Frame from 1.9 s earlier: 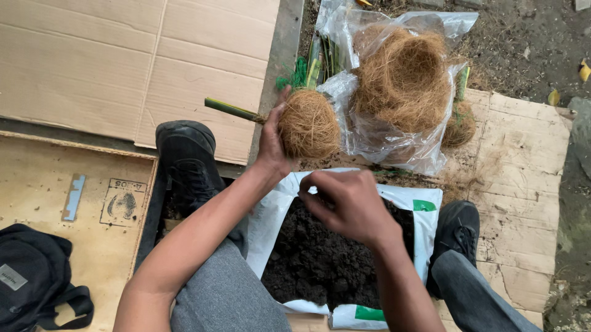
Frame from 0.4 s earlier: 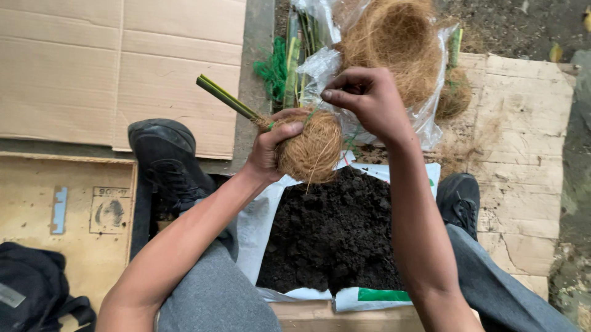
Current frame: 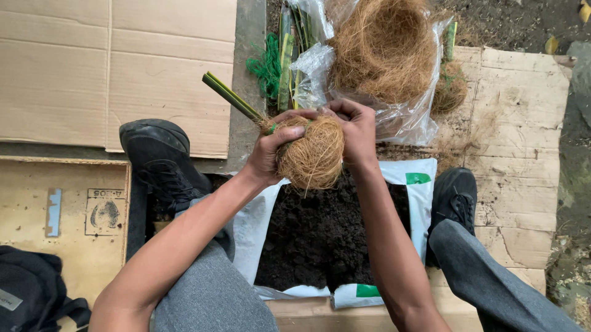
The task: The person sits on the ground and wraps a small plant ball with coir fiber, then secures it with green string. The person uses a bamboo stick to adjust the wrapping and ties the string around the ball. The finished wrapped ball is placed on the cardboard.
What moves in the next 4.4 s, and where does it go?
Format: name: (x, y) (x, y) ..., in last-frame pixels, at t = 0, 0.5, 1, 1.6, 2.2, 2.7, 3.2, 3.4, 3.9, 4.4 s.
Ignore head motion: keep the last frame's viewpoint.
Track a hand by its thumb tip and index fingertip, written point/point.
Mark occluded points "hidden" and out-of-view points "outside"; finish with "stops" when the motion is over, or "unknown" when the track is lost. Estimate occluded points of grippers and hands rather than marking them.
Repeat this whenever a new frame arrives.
coir-wrapped plant ball with green leaf: (310, 152) (312, 150) (312, 141) (327, 125) (320, 113) (328, 108) (301, 69) (298, 64) (302, 77) (285, 89)
length of green string: (309, 120) (299, 124) (294, 121) (295, 108) (295, 93) (303, 87) (263, 62) (261, 62) (275, 64) (270, 79)
left hand: (297, 131)/(313, 114) (296, 114)/(303, 110) (289, 114)/(303, 107) (298, 98)/(318, 93) (289, 84)/(297, 82) (292, 105)/(303, 66) (278, 81)/(287, 60) (288, 75)/(289, 60) (277, 82)/(290, 62) (291, 99)/(281, 73)
right hand: (321, 111)/(320, 113) (324, 124)/(318, 120) (323, 113)/(308, 107) (334, 108)/(325, 108) (304, 144)/(308, 133) (310, 138)/(315, 124) (312, 118)/(314, 115) (299, 129)/(302, 126) (294, 148)/(299, 142) (331, 128)/(335, 136)

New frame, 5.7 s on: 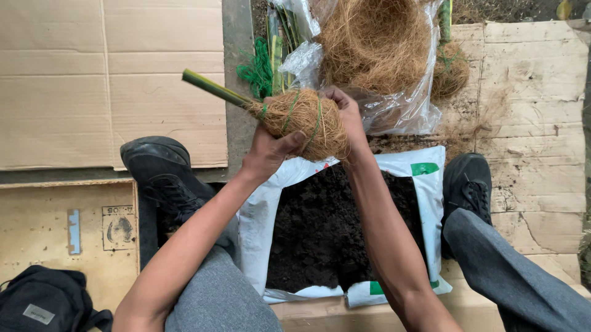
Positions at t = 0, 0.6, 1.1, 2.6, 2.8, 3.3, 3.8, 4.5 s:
coir-wrapped plant ball with green leaf: (303, 123) (288, 99) (279, 96) (307, 133) (308, 120) (285, 115) (296, 120) (283, 110)
length of green string: (305, 113) (287, 93) (282, 91) (318, 123) (315, 114) (287, 113) (301, 118) (290, 106)
left hand: (301, 136)/(296, 105) (284, 129)/(279, 96) (269, 109)/(271, 92) (283, 134)/(297, 99) (284, 108)/(284, 93) (303, 133)/(273, 87) (296, 135)/(282, 89) (284, 119)/(270, 83)
right hand: (316, 98)/(318, 98) (303, 132)/(305, 126) (291, 140)/(293, 136) (331, 105)/(334, 106) (340, 101)/(342, 100) (307, 109)/(310, 109) (323, 104)/(323, 107) (299, 129)/(291, 128)

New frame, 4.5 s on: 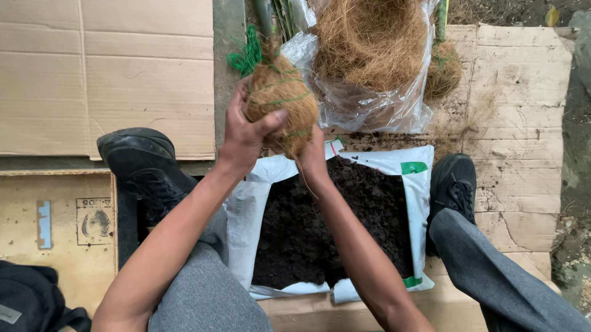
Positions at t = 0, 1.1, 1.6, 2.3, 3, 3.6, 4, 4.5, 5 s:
coir-wrapped plant ball with green leaf: (281, 106) (290, 119) (302, 123) (247, 113) (264, 121) (289, 142) (297, 139) (295, 122) (291, 113)
length of green string: (286, 101) (296, 110) (314, 111) (308, 99) (322, 112) (307, 126) (302, 122) (299, 112) (294, 102)
left hand: (283, 117)/(268, 78) (290, 137)/(274, 86) (289, 125)/(294, 90) (231, 93)/(249, 87) (258, 111)/(261, 94) (292, 149)/(285, 103) (305, 141)/(288, 102) (304, 145)/(286, 94) (303, 157)/(268, 77)
right hand: (295, 126)/(287, 124) (324, 90)/(326, 89) (323, 95)/(324, 100) (392, 109)/(388, 100) (399, 114)/(403, 106) (338, 112)/(337, 115) (304, 118)/(308, 109) (316, 108)/(313, 104) (291, 128)/(294, 123)

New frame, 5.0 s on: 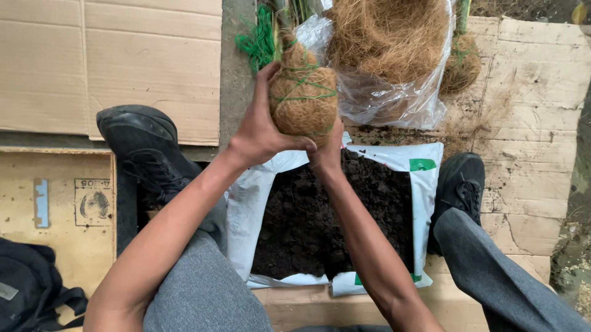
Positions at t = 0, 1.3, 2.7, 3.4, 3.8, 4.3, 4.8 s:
coir-wrapped plant ball with green leaf: (303, 100) (292, 101) (298, 122) (293, 135) (294, 155) (295, 174) (287, 169)
length of green string: (305, 88) (300, 89) (307, 100) (303, 122) (303, 142) (309, 172) (304, 167)
left hand: (313, 148)/(280, 59) (295, 140)/(276, 71) (294, 124)/(295, 88) (285, 143)/(303, 109) (290, 166)/(306, 136) (292, 192)/(308, 158) (290, 183)/(294, 150)
right hand: (300, 115)/(303, 110) (325, 108)/(332, 107) (325, 87)/(331, 84) (334, 116)/(338, 118) (320, 133)/(323, 133) (314, 152)/(311, 146) (297, 145)/(300, 143)

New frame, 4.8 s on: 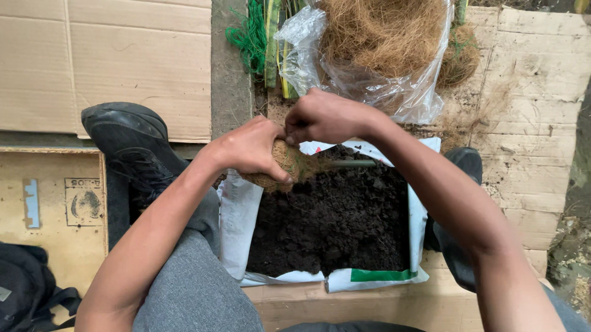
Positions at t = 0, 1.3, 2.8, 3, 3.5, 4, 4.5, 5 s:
coir-wrapped plant ball with green leaf: (282, 166) (280, 173) (286, 119) (276, 119) (284, 114) (282, 126) (282, 117) (292, 112)
length of green string: (299, 164) (297, 170) (287, 98) (276, 106) (284, 104) (278, 115) (283, 104) (287, 100)
left hand: (285, 181)/(289, 146) (280, 186)/(301, 161) (292, 103)/(285, 83) (273, 85)/(281, 82) (266, 87)/(287, 79) (237, 74)/(269, 71) (264, 79)/(286, 79) (224, 72)/(225, 25)
right hand: (292, 141)/(295, 140) (311, 154)/(311, 148) (305, 94)/(292, 85) (303, 100)/(290, 87) (310, 112)/(302, 91) (321, 110)/(295, 101) (316, 108)/(300, 90) (325, 106)/(311, 84)

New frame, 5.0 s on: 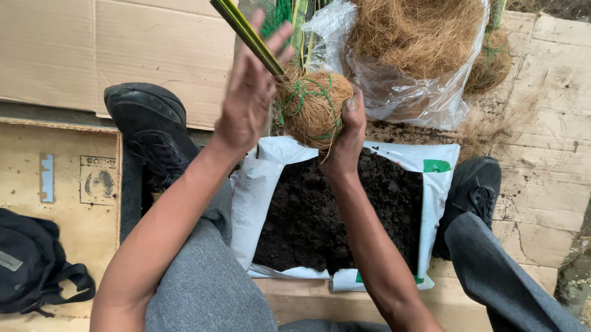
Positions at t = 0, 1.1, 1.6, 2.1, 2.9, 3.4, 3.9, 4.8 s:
coir-wrapped plant ball with green leaf: (316, 109) (310, 114) (300, 114) (306, 110) (320, 123) (307, 119) (290, 111) (304, 119)
length of green string: (312, 97) (306, 105) (296, 105) (305, 98) (315, 114) (305, 111) (291, 102) (301, 108)
left hand: (260, 62)/(262, 14) (287, 75)/(305, 65) (272, 73)/(298, 80) (276, 76)/(303, 76) (284, 90)/(314, 85) (277, 86)/(305, 86) (255, 82)/(281, 83) (272, 83)/(300, 90)
right hand: (351, 105)/(337, 83) (327, 117)/(335, 93) (327, 106)/(318, 89) (339, 112)/(338, 87) (344, 131)/(347, 106) (327, 127)/(331, 100) (282, 111)/(311, 78) (327, 108)/(324, 94)

